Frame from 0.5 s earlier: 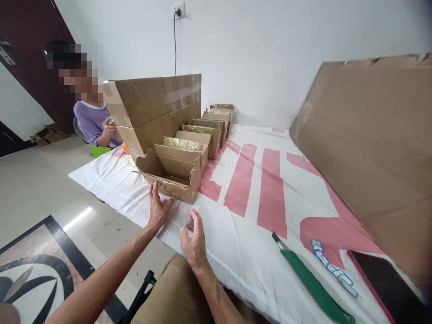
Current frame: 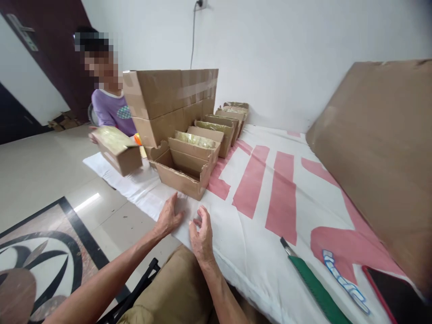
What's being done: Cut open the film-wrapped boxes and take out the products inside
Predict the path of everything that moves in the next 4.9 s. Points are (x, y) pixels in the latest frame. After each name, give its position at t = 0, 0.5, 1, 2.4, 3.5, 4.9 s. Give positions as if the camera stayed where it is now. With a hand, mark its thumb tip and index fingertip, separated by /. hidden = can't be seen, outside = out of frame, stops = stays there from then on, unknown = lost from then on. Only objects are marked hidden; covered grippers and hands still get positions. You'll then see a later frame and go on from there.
small cardboard box sealed with yellowish tape: (118, 149) (118, 149) (118, 149) (234, 238) (240, 230) (236, 232)
green utility knife: (314, 285) (314, 285) (314, 285) (314, 285) (314, 285) (357, 280)
left hand: (181, 211)/(176, 193) (165, 231)/(171, 224) (106, 154)/(98, 150) (191, 232)/(194, 210) unknown
right hand: (193, 222)/(198, 206) (194, 217)/(200, 204) (162, 216)/(157, 206) (252, 295)/(267, 273) (256, 274)/(263, 258) (380, 290)/(362, 266)

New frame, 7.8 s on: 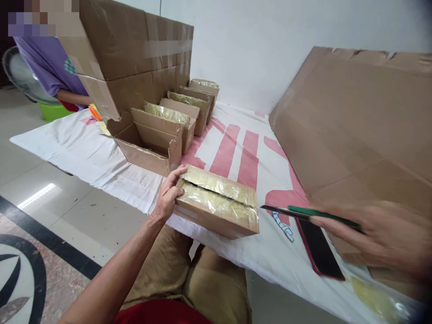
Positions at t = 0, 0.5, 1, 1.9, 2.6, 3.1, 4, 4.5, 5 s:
small cardboard box sealed with yellowish tape: (217, 202) (211, 205) (220, 202) (214, 211) (220, 207) (222, 209) (216, 210) (228, 173) (232, 167)
green utility knife: (312, 215) (221, 183) (292, 194) (260, 233) (273, 241) stops
pink wet wipes pack: hidden hidden hidden (216, 204) (213, 203) (210, 199) (224, 176) (298, 207) (262, 256)
left hand: (181, 191)/(186, 170) (183, 191)/(188, 168) (184, 188)/(185, 166) (173, 203)/(172, 204) (182, 212)/(195, 210) (181, 212)/(193, 209) (198, 229)/(193, 200) (195, 187)/(206, 175) (227, 278)/(216, 184)
right hand: (309, 216)/(299, 215) (214, 182)/(210, 183) (277, 195)/(269, 193) (262, 250)/(248, 248) (230, 193)/(225, 177) (220, 203)/(208, 196) (228, 183)/(238, 153) (315, 214)/(346, 172) (272, 262)/(264, 209)

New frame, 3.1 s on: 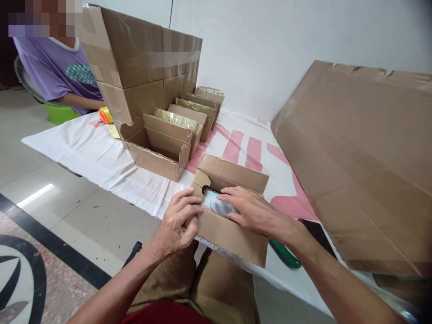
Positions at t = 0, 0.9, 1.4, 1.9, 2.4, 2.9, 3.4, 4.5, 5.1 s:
small cardboard box sealed with yellowish tape: (231, 214) (224, 216) (235, 179) (239, 172) stops
pink wet wipes pack: (219, 204) (234, 182) (309, 213) (279, 261) (247, 223) outside hidden (146, 177) (142, 176)
tiny blue and white scrap: hidden hidden hidden (183, 211) (183, 211) (183, 211) (183, 211) hidden (180, 198)
left hand: (192, 217)/(205, 214) (209, 233)/(204, 204) (203, 192)/(214, 180) (247, 281)/(231, 190) (214, 233)/(198, 172) unknown
right hand: (229, 208)/(217, 201) (240, 189)/(248, 160) (328, 220)/(354, 182) (290, 265)/(280, 215) outside/(355, 209) unknown

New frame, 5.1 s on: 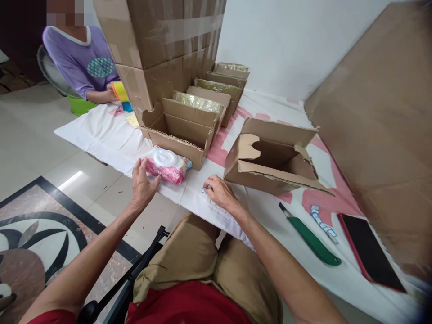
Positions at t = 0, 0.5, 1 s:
tiny blue and white scrap: (205, 189) (279, 234) (350, 250)
left hand: (161, 176)/(148, 159) (183, 207)/(191, 199) (200, 206)/(204, 203)
right hand: (208, 189)/(203, 190) (281, 231)/(273, 229) (352, 251)/(345, 248)

